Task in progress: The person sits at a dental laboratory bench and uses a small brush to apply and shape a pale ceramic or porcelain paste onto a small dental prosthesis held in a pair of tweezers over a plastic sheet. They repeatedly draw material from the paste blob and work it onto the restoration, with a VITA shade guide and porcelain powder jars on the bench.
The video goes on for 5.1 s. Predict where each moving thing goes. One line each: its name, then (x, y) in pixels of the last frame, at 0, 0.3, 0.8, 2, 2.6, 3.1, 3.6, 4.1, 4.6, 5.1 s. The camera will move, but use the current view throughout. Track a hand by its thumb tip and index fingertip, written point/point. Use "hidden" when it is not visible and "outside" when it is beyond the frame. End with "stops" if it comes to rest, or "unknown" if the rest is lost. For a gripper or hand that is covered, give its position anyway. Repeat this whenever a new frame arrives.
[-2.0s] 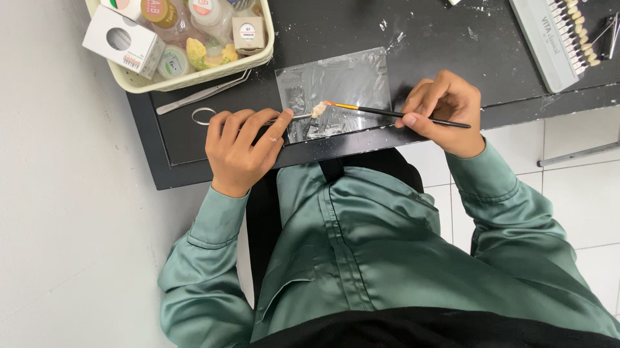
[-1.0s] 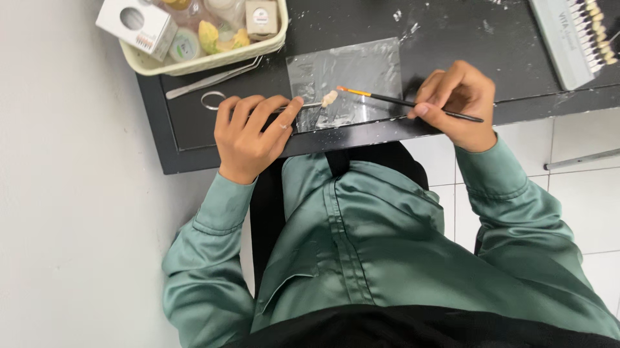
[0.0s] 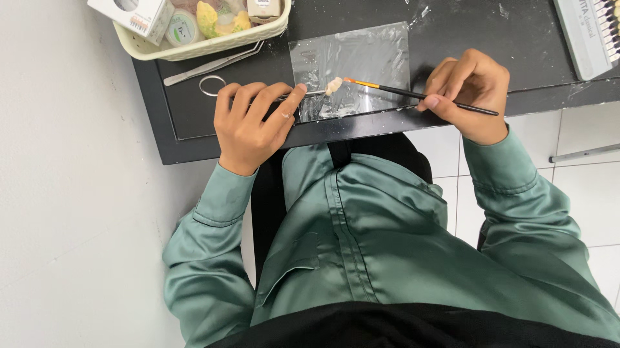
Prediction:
thin black brush with orange tip: (418, 96) (413, 95) (413, 96) (417, 96) (422, 100) (416, 97) (414, 99) (410, 108) (402, 115) (402, 116)
ring-handled metal locking tweezers: (281, 98) (281, 98) (281, 98) (282, 98) (281, 98) (281, 99) (282, 99) (280, 103) (265, 116) (263, 115)
small pale ceramic dental prosthesis: (334, 86) (334, 87) (334, 88) (335, 89) (336, 89) (334, 90) (335, 91) (331, 96) (318, 103) (315, 105)
left hand: (288, 104)/(302, 86) (286, 103)/(302, 87) (287, 104)/(302, 88) (288, 103)/(303, 87) (288, 104)/(303, 88) (287, 105)/(301, 89) (287, 105)/(302, 89) (283, 112)/(300, 95) (269, 114)/(290, 103) (267, 114)/(288, 105)
right hand: (428, 94)/(452, 95) (423, 97)/(451, 99) (425, 95)/(451, 99) (428, 94)/(453, 96) (430, 98)/(456, 101) (427, 97)/(454, 97) (423, 104)/(449, 99) (416, 116)/(442, 110) (407, 122)/(434, 120) (404, 121)/(432, 120)

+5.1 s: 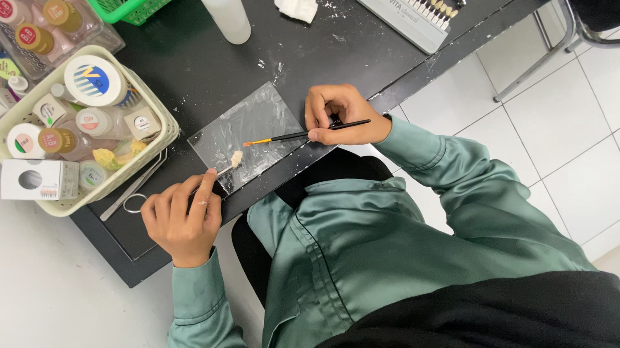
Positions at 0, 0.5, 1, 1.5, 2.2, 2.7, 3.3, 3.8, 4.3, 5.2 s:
thin black brush with orange tip: (306, 133) (306, 131) (306, 132) (306, 127) (305, 111) (312, 112) stops
ring-handled metal locking tweezers: (195, 189) (197, 187) (197, 188) (197, 187) (201, 178) (203, 169) stops
small pale ceramic dental prosthesis: (236, 159) (239, 158) (239, 159) (239, 159) (242, 152) (243, 142) stops
left hand: (200, 186)/(211, 170) (203, 186)/(213, 170) (203, 186)/(213, 170) (204, 185)/(214, 170) (211, 180)/(215, 164) (212, 171)/(213, 155) stops
right hand: (311, 136)/(331, 125) (312, 135)/(331, 122) (313, 135)/(331, 123) (314, 128)/(331, 118) (315, 113)/(328, 99) (321, 113)/(335, 99) (319, 119)/(330, 107) (319, 120)/(329, 107) (321, 115)/(334, 104) (322, 115)/(334, 104)

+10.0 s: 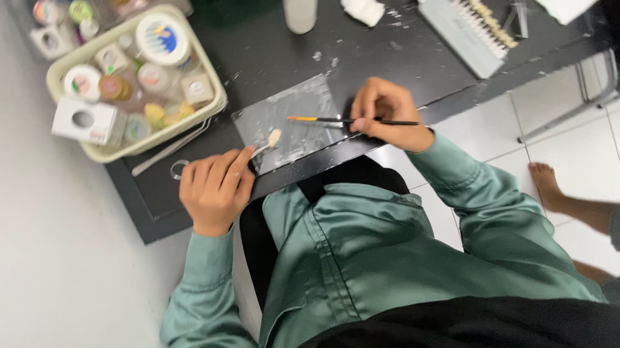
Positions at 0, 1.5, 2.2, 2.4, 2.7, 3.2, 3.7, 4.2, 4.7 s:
thin black brush with orange tip: (351, 121) (348, 106) (351, 101) (354, 96) (353, 97) (349, 102) (349, 104) (358, 96) (356, 106)
ring-handled metal locking tweezers: (235, 161) (225, 147) (227, 149) stops
small pale ceramic dental prosthesis: (274, 137) (260, 118) (263, 121) stops
left hand: (239, 162)/(248, 146) (230, 150)/(231, 129) (232, 151)/(235, 130) (231, 152)/(235, 130) (231, 152)/(234, 131) (230, 152)/(235, 132) stops
right hand: (357, 124)/(372, 116) (359, 108)/(375, 104) (360, 102)/(376, 99) (362, 99)/(379, 95) (360, 101)/(378, 99) (357, 104)/(374, 99) (358, 107)/(373, 102) (367, 93)/(382, 92) (365, 101)/(381, 101)

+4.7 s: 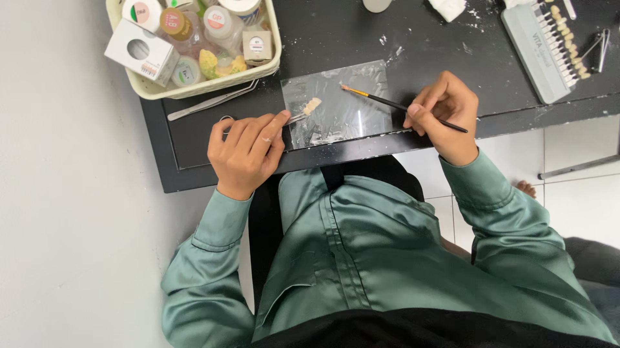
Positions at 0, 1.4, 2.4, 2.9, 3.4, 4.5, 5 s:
thin black brush with orange tip: (403, 108) (413, 95) (403, 105) (398, 113) (411, 104) (430, 96) (423, 100)
right hand: (414, 105)/(431, 109) (425, 88)/(445, 90) (418, 97)/(436, 96) (410, 108)/(426, 105) (421, 97)/(440, 96) (444, 88)/(464, 91) (438, 93)/(453, 95)

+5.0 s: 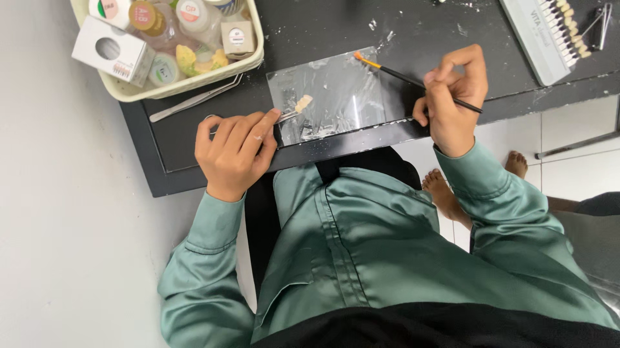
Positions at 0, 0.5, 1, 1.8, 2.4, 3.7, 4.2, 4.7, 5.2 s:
thin black brush with orange tip: (417, 83) (409, 93) (419, 75) (414, 77) (418, 89) (393, 97) (392, 105) (401, 101) (398, 102)
right hand: (432, 75)/(447, 77) (423, 85)/(434, 82) (442, 70)/(455, 67) (420, 79)/(443, 77) (424, 80)/(441, 87) (394, 102)/(415, 100) (390, 115)/(411, 115) (398, 108)/(420, 103) (398, 98)/(420, 100)

